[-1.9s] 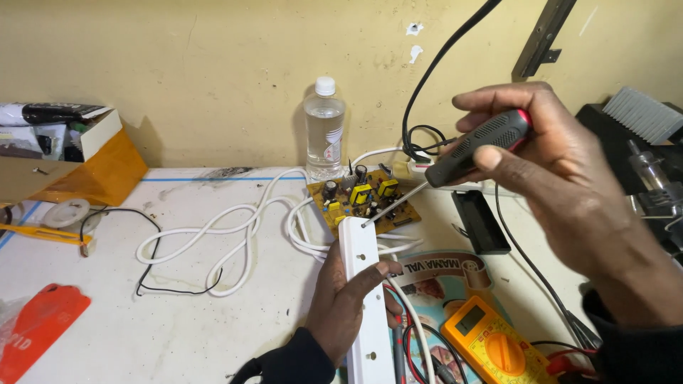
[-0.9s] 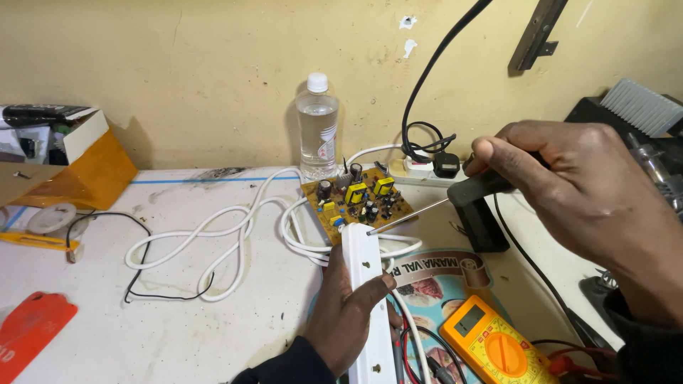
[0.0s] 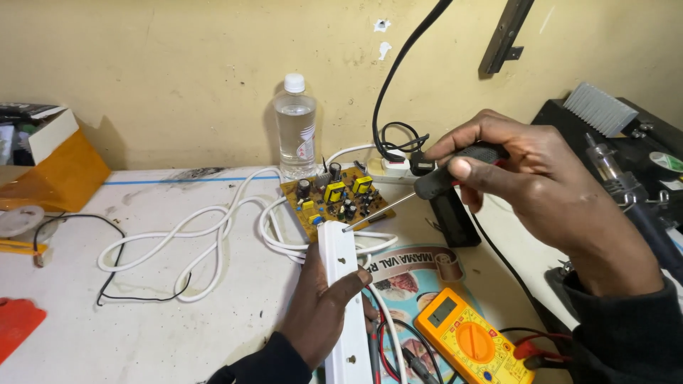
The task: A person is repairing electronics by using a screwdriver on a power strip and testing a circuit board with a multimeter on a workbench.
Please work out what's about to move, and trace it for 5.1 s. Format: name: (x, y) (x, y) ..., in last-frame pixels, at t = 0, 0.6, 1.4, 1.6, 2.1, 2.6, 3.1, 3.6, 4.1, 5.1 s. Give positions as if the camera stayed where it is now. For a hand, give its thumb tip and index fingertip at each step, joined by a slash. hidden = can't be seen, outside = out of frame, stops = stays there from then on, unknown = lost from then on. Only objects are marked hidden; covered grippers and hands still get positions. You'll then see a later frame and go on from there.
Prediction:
white power strip: (347, 307) (345, 311) (346, 313) (345, 310) (346, 311) (347, 311) (339, 309) (336, 314) (355, 312) (356, 297)
black and red screwdriver: (438, 182) (433, 184) (430, 186) (433, 186) (429, 187) (430, 179) (497, 144) (448, 201) (419, 235) (383, 257)
left hand: (368, 272)/(342, 227) (367, 276)/(341, 227) (367, 277)/(347, 237) (367, 276)/(349, 238) (368, 276)/(346, 236) (372, 275)/(351, 232) (357, 281)/(318, 211) (329, 240)/(333, 239) (364, 267)/(348, 242) (379, 314)/(340, 214)
right hand: (452, 164)/(433, 158) (446, 170)/(432, 165) (435, 158)/(442, 176) (447, 179)/(430, 161) (431, 162)/(439, 173) (433, 137)/(447, 134) (502, 113)/(558, 74) (427, 277)/(415, 274) (409, 259)/(412, 264) (355, 288)/(354, 293)

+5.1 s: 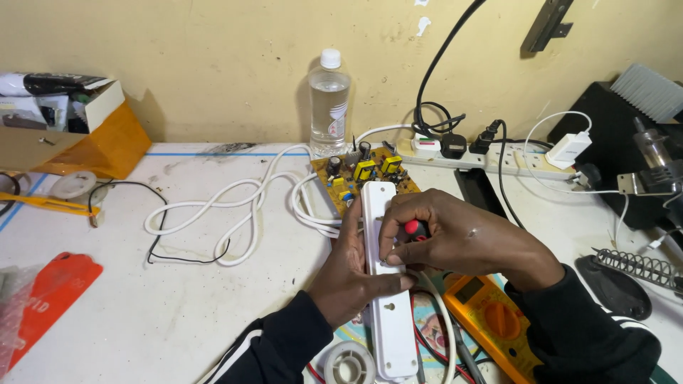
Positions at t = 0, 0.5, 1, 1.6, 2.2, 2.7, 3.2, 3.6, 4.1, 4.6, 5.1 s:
white power strip: (386, 267) (385, 261) (384, 257) (382, 255) (380, 256) (377, 256) (379, 257) (382, 260) (380, 260) (382, 255) (377, 254)
black and red screwdriver: (415, 229) (451, 196) (461, 194) (465, 186) (459, 191) (476, 196) (481, 192) (484, 197) (483, 194) (489, 191) (482, 203)
left hand: (409, 282)/(372, 188) (408, 279)/(398, 211) (409, 261)/(389, 203) (403, 257)/(386, 203) (403, 259)/(382, 200) (401, 256)/(369, 191) (385, 251)/(347, 201) (390, 263)/(357, 192) (394, 263)/(383, 237) (383, 257)/(382, 249) (388, 245)/(377, 241)
right hand: (386, 258)/(385, 262) (456, 220)/(406, 201) (451, 172)/(474, 151) (463, 163)/(491, 142) (456, 197)/(463, 150) (504, 192)/(461, 141) (498, 172)/(478, 165) (484, 164)/(491, 193) (492, 192)/(470, 182) (503, 170)/(481, 160) (491, 202)/(463, 187)

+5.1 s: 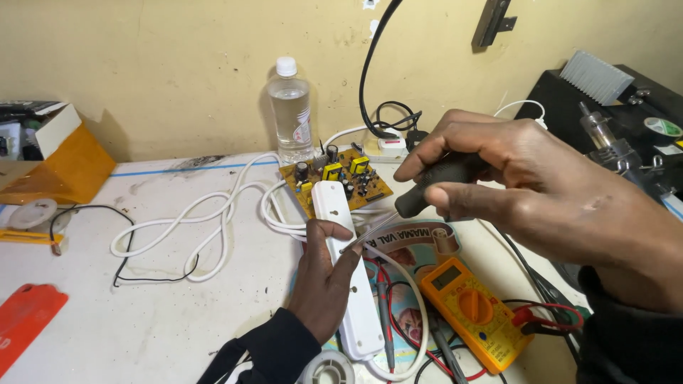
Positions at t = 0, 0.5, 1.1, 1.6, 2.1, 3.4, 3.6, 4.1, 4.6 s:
black and red screwdriver: (418, 198) (419, 203) (399, 201) (379, 192) (366, 188) (362, 185) (366, 182) (365, 181) (361, 180)
left hand: (353, 246)/(344, 243) (348, 262)/(357, 230) (347, 257)/(356, 230) (348, 261)/(363, 235) (347, 260)/(364, 238) (348, 260)/(362, 236) (351, 259)/(365, 233) (357, 258)/(363, 234) (359, 254)/(361, 227)
right hand: (423, 197)/(402, 184) (410, 175)/(413, 197) (397, 194)/(385, 195) (373, 181)/(376, 131) (362, 171)/(362, 98) (372, 159)/(384, 101) (368, 150)/(389, 100) (378, 162)/(402, 108) (375, 158)/(375, 93)

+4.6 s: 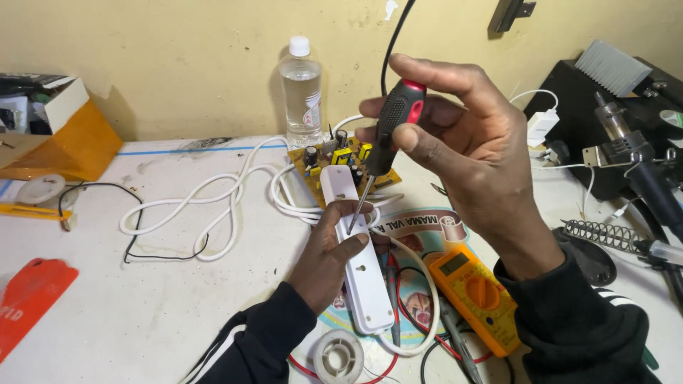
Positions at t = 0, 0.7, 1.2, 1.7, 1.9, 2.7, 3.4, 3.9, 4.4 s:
black and red screwdriver: (381, 157) (398, 156) (386, 173) (373, 164) (372, 166) (387, 165) (378, 171) (387, 167) (390, 161)
left hand: (368, 237)/(370, 211) (363, 232)/(365, 214) (363, 228)/(364, 212) (362, 232)/(365, 212) (360, 232)/(366, 211) (359, 230)/(365, 208) (363, 234)/(375, 231) stops
right hand: (398, 135)/(399, 68) (381, 126)/(425, 86) (377, 181)/(371, 121) (386, 145)/(375, 54) (368, 138)/(390, 87) (363, 132)/(398, 78) (392, 146)/(370, 83) (366, 123)/(404, 96) (381, 138)/(431, 85)

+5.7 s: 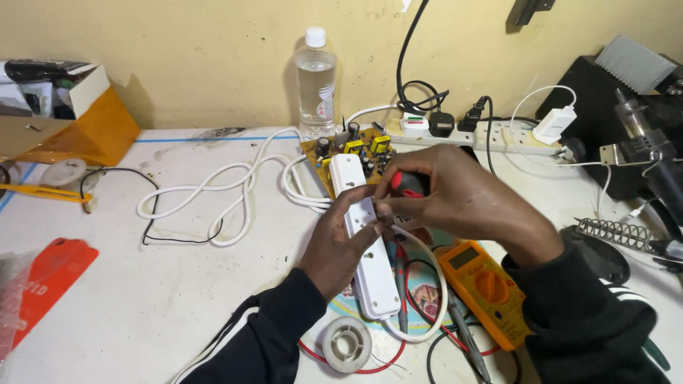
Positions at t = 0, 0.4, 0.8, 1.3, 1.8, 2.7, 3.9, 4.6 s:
white power strip: (362, 224) (363, 225) (365, 226) (333, 191) (306, 192) (303, 191) (288, 180) (284, 181)
black and red screwdriver: (408, 186) (388, 202) (382, 202) (432, 161) (374, 216) (411, 176) (395, 170) (407, 180)
left hand: (381, 223)/(381, 189) (372, 231)/(375, 181) (383, 244)/(376, 185) (355, 201)/(338, 166) (310, 178)/(304, 171) (331, 192)/(318, 180) (301, 171)/(301, 172) (319, 180)/(319, 167)
right hand: (378, 212)/(379, 209) (373, 224)/(375, 224) (367, 221)/(369, 221) (391, 184)/(380, 171) (359, 237)/(353, 242) (413, 205)/(383, 190) (379, 154)/(411, 121) (415, 189)/(412, 162)

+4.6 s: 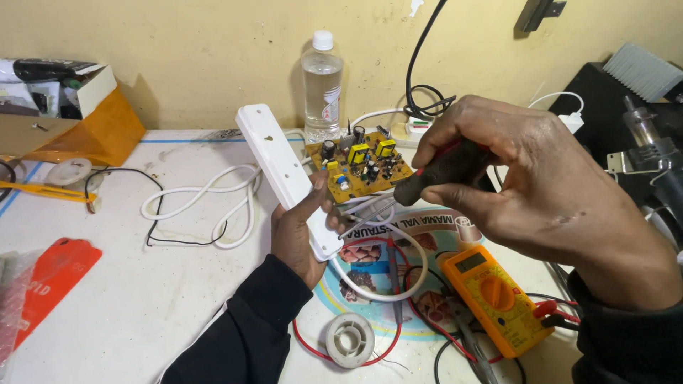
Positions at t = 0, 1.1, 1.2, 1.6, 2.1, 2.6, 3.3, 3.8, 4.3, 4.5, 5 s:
black and red screwdriver: (416, 187) (429, 182) (429, 181) (431, 184) (433, 191) (433, 189) (437, 195) (434, 194) (427, 197) (429, 194) (434, 192)
left hand: (326, 184)/(325, 171) (328, 185)/(319, 195) (328, 185)/(320, 195) (327, 185)/(320, 190) stops
right hand: (425, 196)/(422, 169) (444, 159)/(414, 154) (442, 156)/(415, 160) (436, 161)/(437, 179) (432, 155)/(452, 190) (442, 188)/(416, 172) (434, 156)/(436, 190) (441, 190)/(427, 191) (428, 187)/(420, 192) (426, 165)/(433, 190) (425, 194)/(426, 181)

